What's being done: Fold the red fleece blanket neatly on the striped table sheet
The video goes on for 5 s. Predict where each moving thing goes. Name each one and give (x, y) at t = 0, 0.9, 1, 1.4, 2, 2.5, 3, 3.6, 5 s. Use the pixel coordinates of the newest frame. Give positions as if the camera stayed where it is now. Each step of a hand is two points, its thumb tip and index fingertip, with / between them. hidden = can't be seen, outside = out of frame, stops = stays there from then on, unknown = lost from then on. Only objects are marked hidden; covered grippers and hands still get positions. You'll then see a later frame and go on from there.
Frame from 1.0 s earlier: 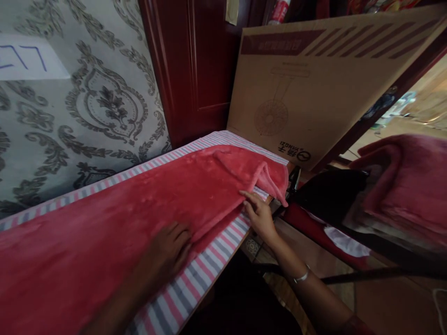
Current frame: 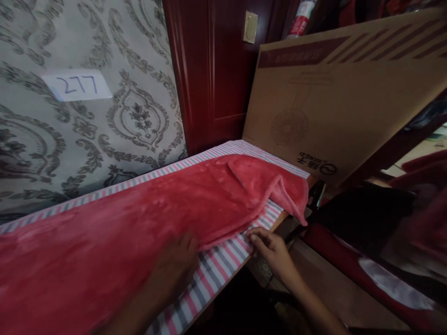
red fleece blanket: (129, 237) (126, 238) (130, 237) (168, 211) (168, 210) (168, 208) (157, 215) (159, 217) (143, 228)
right hand: (249, 235)/(245, 237) (247, 201)/(242, 199) (246, 200)/(242, 198) (257, 204)/(253, 206) (292, 210)/(296, 199) (286, 151)/(276, 147) (237, 184)/(223, 169) (262, 170)/(253, 163) (258, 162)/(261, 167)

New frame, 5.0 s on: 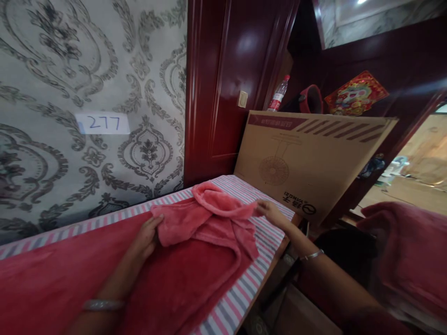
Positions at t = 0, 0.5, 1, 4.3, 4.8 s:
red fleece blanket: (140, 270) (118, 285) (108, 288) (182, 228) (178, 237)
left hand: (167, 214)/(168, 214) (171, 213)/(170, 211) (184, 221)/(187, 216) unknown
right hand: (256, 201)/(258, 206) (217, 187)/(213, 183) (189, 213)/(186, 207) (287, 124)/(289, 124) (286, 183)/(281, 184)

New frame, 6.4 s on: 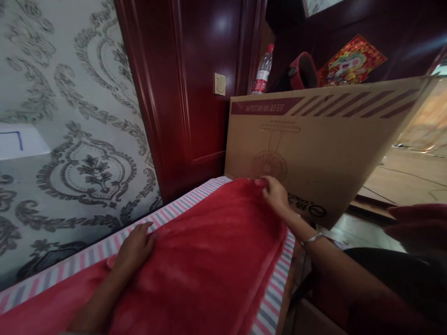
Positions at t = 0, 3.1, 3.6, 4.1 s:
red fleece blanket: (164, 279) (147, 303) outside (131, 330)
left hand: (155, 232)/(156, 223) (126, 260)/(125, 247) (86, 273)/(90, 272) (78, 268)/(63, 278)
right hand: (267, 189)/(260, 180) (274, 196)/(273, 184) unknown

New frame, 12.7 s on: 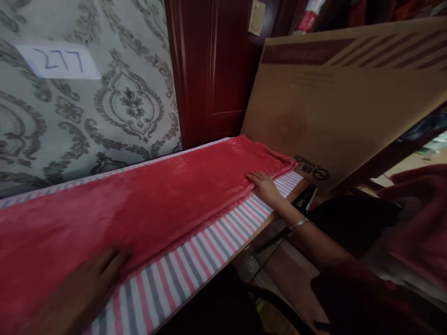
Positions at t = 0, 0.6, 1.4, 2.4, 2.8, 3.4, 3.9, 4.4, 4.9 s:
red fleece blanket: (119, 214) (119, 219) (167, 208) (167, 208) (127, 221) (130, 221) (127, 222) (143, 220) (137, 224)
left hand: (107, 272)/(131, 254) (159, 255)/(179, 236) (83, 284)/(83, 254) outside unknown
right hand: (255, 185)/(247, 174) (229, 210)/(216, 204) (202, 215)/(194, 203) (137, 263)/(117, 249) (137, 261)/(119, 249) (136, 262)/(119, 248) (135, 262)/(119, 249) (130, 261)/(112, 248) (129, 261)/(110, 248)

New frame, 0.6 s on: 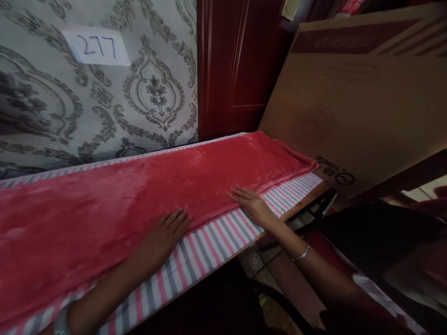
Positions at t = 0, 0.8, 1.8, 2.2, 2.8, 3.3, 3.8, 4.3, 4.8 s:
red fleece blanket: (140, 200) (182, 195) (182, 195) (147, 202) (150, 203) (148, 203) (162, 202) (157, 205) (164, 208)
left hand: (173, 236)/(192, 222) (109, 251)/(110, 226) (9, 302)/outside outside outside outside outside outside outside
right hand: (242, 203)/(229, 197) (214, 206)/(207, 193) (154, 240)/(137, 226) (154, 239)/(139, 226) (153, 240)/(139, 226) (152, 239)/(138, 226) (148, 238)/(133, 224) (147, 238)/(132, 224) (136, 223)/(124, 212)

